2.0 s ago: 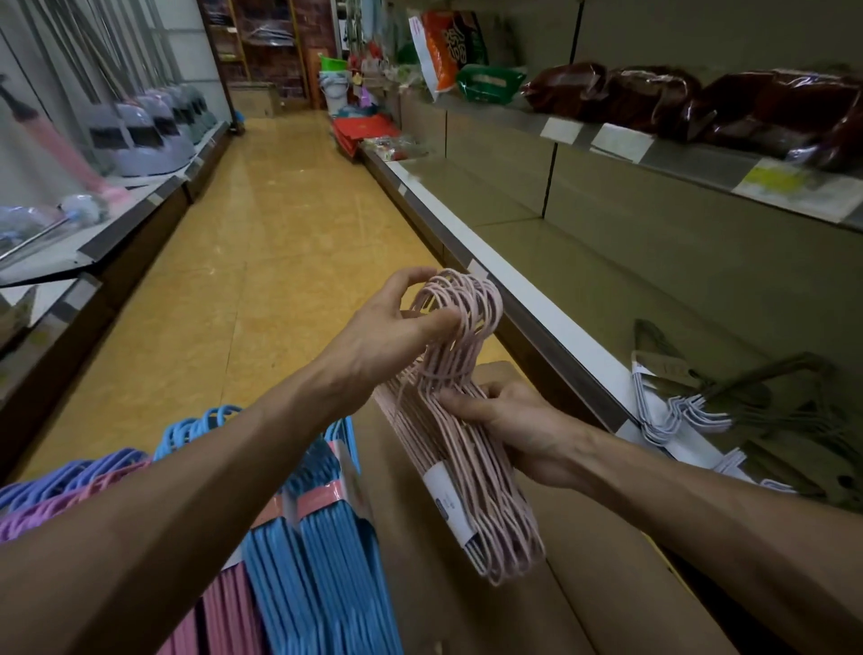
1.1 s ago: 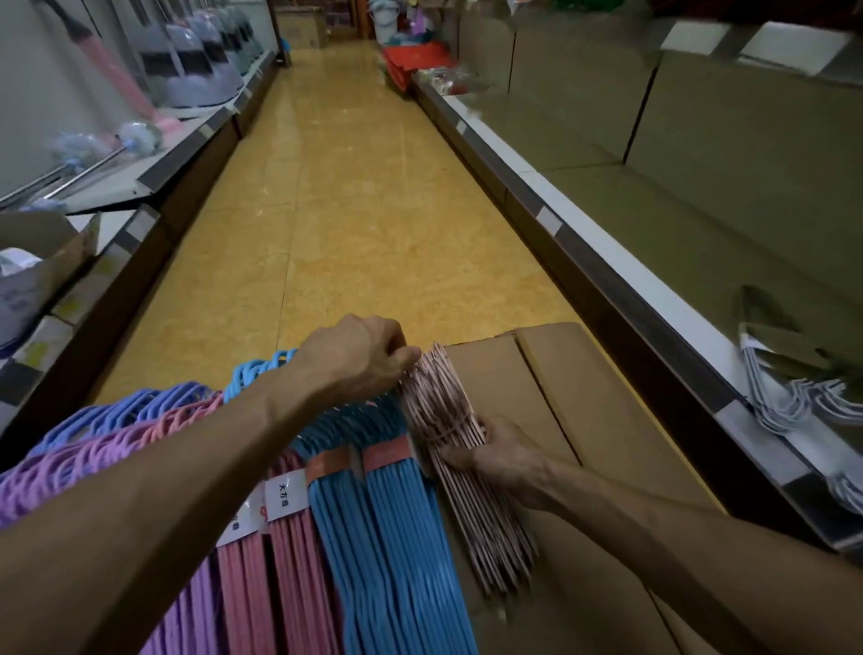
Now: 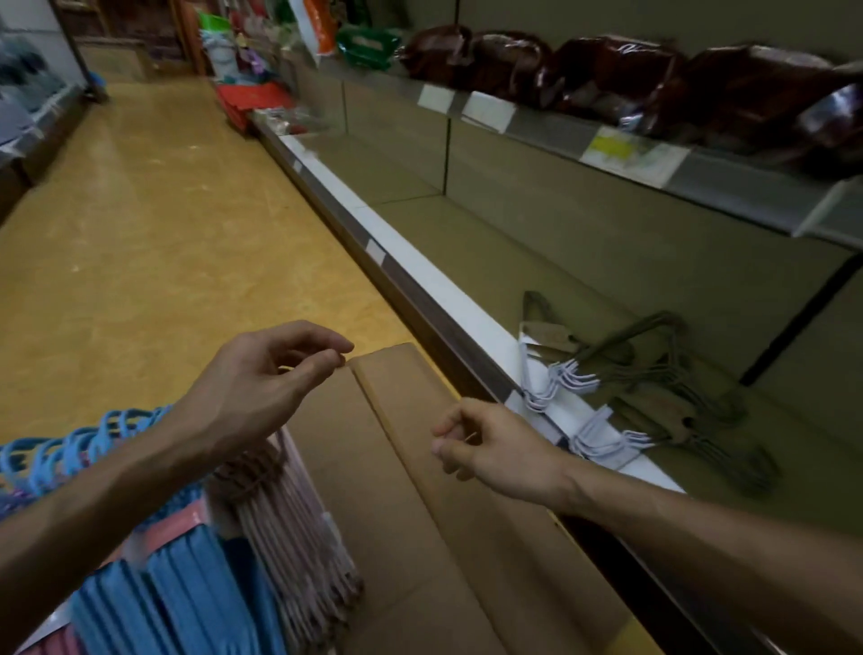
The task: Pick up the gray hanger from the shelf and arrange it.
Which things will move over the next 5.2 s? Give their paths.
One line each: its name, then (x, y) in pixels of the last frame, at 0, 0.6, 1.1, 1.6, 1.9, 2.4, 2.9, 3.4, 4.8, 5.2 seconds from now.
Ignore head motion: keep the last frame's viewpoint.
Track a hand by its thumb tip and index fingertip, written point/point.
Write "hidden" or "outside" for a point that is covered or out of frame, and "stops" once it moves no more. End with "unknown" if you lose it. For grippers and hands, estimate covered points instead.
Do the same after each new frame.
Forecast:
gray hanger bundle without label: (627, 354) (624, 352) (626, 342) (455, 317) (365, 366) (373, 394) (383, 438) (338, 470) (337, 490) (337, 490)
left hand: (338, 350)/(356, 349) (519, 325)/(536, 316) (508, 330)/(525, 324) (382, 294)/(394, 285) (381, 312)/(376, 293) (370, 313)/(375, 296) (351, 356)/(353, 370) (226, 385)/(241, 378) (504, 362)/(506, 354) (546, 387)/(521, 375)
right hand: (429, 444)/(434, 436) (603, 367)/(586, 383) (595, 370)/(579, 366) (494, 409)/(489, 405) (417, 448)/(408, 441) (357, 416)/(363, 415) (352, 421)/(346, 410) (305, 463)/(309, 456) (611, 340)/(625, 327) (607, 332)/(625, 357)

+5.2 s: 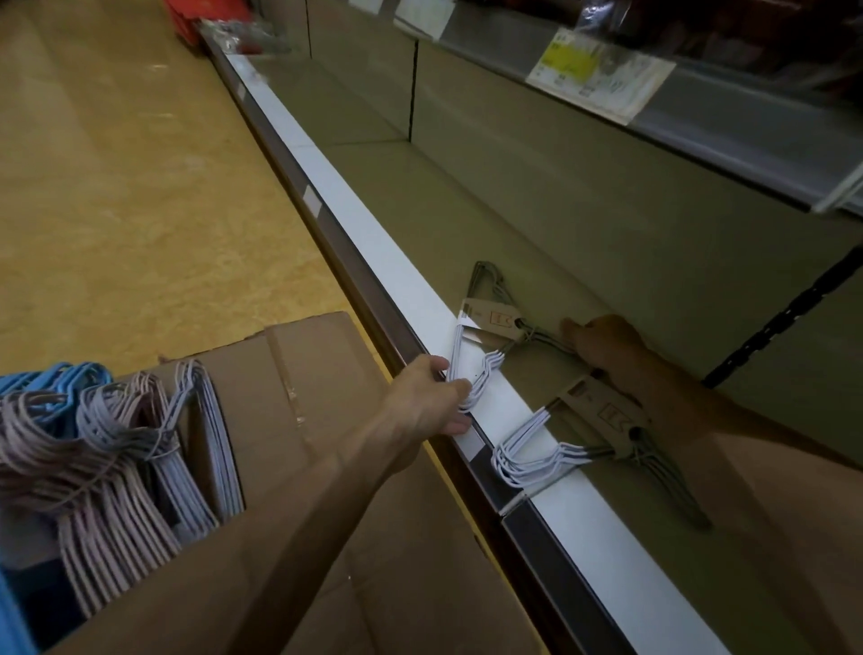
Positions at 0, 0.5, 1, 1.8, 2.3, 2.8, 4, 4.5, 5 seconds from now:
gray hanger bundle with label: (492, 324) (473, 299) (354, 297) (210, 464) (193, 492) (201, 492) stops
gray hanger bundle with label: (600, 416) (600, 416) (600, 416) (600, 416) (600, 416) (600, 416) (503, 344) (306, 296) (177, 289)
left hand: (471, 384)/(449, 364) (439, 377)/(432, 358) (290, 384)/(295, 372) outside/(27, 294) outside/(2, 289) (220, 338)/(249, 335) (418, 364)/(413, 366) (222, 315)/(262, 343) (91, 326)/(153, 349)
right hand: (560, 317)/(579, 346) (560, 291)/(565, 311) (453, 222)/(444, 250) (137, 354)/(205, 362) (101, 398)/(156, 392) (406, 368)/(408, 371) (569, 378)/(577, 389) (387, 321)/(427, 271) (315, 243)/(295, 261)

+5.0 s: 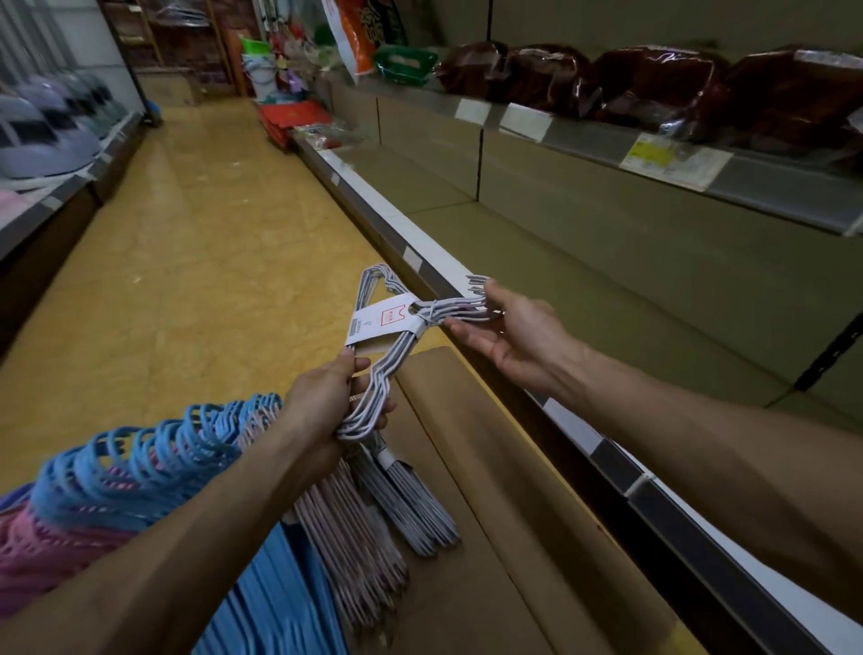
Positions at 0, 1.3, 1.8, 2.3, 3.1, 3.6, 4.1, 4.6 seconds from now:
gray hanger bundle without label: (391, 493) (391, 493) (391, 493) (391, 493) (391, 493) (391, 493) (387, 452) (397, 435)
gray hanger bundle with label: (401, 475) (401, 475) (401, 475) (401, 475) (401, 475) (401, 475) (386, 448) (397, 434)
gray hanger bundle with label: (386, 324) (417, 468) (402, 454) (402, 454) (402, 454) (403, 450) (397, 445) (408, 430)
left hand: (351, 348)/(376, 365) (262, 343)/(285, 346) outside outside (222, 374)/(245, 371) (330, 429)/(318, 404) (365, 414)/(358, 392) (383, 398)/(386, 362)
right hand: (480, 286)/(462, 300) (358, 393)/(375, 382) (230, 484)/(246, 446) (70, 600)/(104, 543) (387, 456)/(393, 427) (385, 491)/(416, 412) (355, 474)/(417, 409) (378, 461)/(421, 410)

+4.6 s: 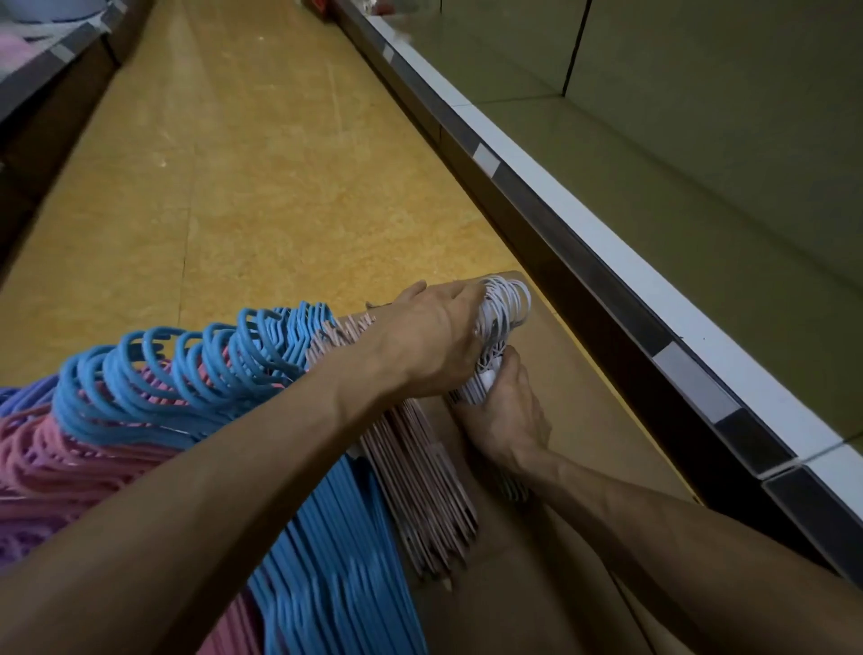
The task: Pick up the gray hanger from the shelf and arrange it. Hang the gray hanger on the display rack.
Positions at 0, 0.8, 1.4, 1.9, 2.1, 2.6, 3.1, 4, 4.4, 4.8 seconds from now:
gray hanger bundle without label: (479, 371) (474, 274) hidden hidden hidden hidden hidden hidden hidden hidden
gray hanger bundle with label: (485, 371) (466, 276) outside hidden hidden hidden hidden hidden hidden hidden
gray hanger bundle with label: (492, 367) (467, 279) outside hidden hidden hidden hidden hidden hidden hidden
left hand: (483, 328)/(483, 283) (394, 203)/(334, 196) outside unknown
right hand: (450, 396)/(503, 345) (492, 311)/(479, 266) outside unknown

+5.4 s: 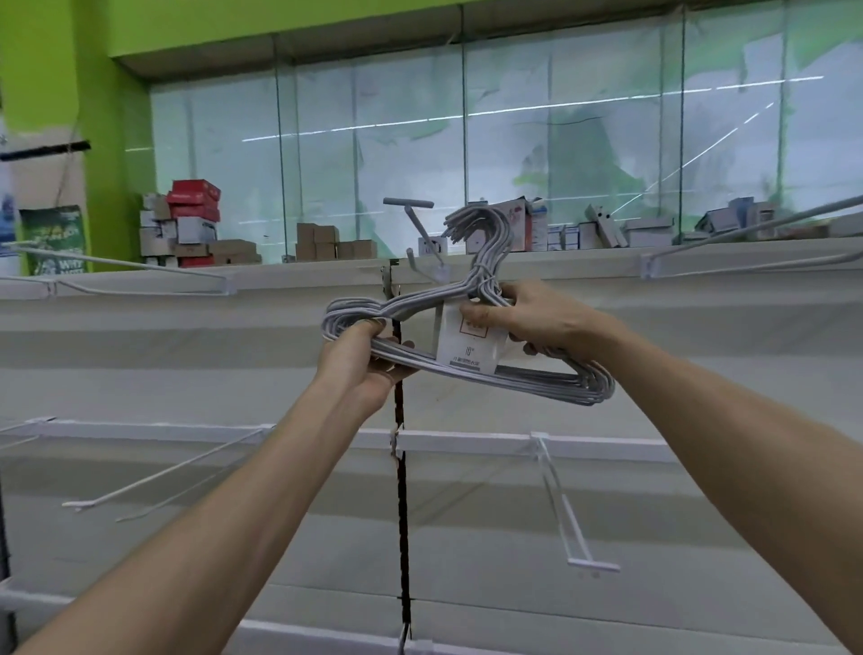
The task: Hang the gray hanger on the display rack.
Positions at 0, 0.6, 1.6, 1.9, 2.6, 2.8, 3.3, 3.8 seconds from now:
gray hanger bundle without label: (469, 331) (444, 330) (426, 347) (426, 347) hidden hidden hidden hidden
gray hanger bundle with label: (471, 334) (444, 333) (429, 350) (429, 350) hidden hidden hidden hidden
gray hanger bundle with label: (471, 338) (445, 337) (430, 352) (430, 352) hidden hidden hidden hidden
left hand: (386, 327)/(391, 327) (381, 342)/(385, 341) (391, 394)/(403, 396) (408, 407)/(422, 405) unknown
right hand: (459, 305)/(475, 321) (430, 316)/(446, 324) (455, 332)/(480, 299) (510, 364)/(527, 348) unknown

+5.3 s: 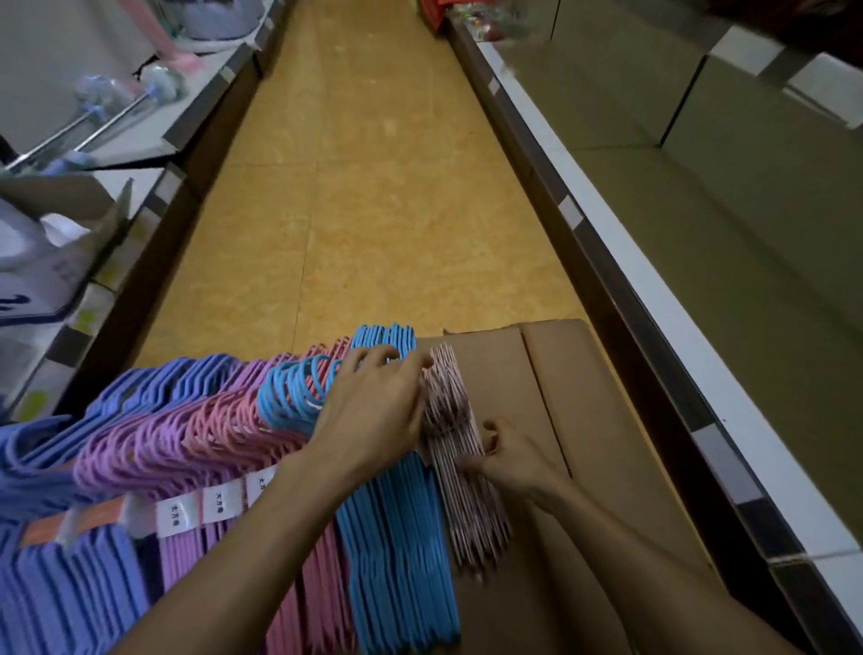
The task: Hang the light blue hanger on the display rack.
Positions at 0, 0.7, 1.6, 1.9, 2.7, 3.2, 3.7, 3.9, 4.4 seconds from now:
pale pink hanger bundle: (461, 452) (496, 442) (507, 359) (528, 66) hidden hidden hidden hidden hidden
left hand: (424, 383)/(428, 354) (458, 393)/(484, 369) (432, 331)/(435, 320) (328, 27)/(333, 63) unknown
right hand: (455, 459)/(479, 423) (478, 450)/(509, 413) (538, 392)/(530, 375) (580, 135)/(568, 162) unknown

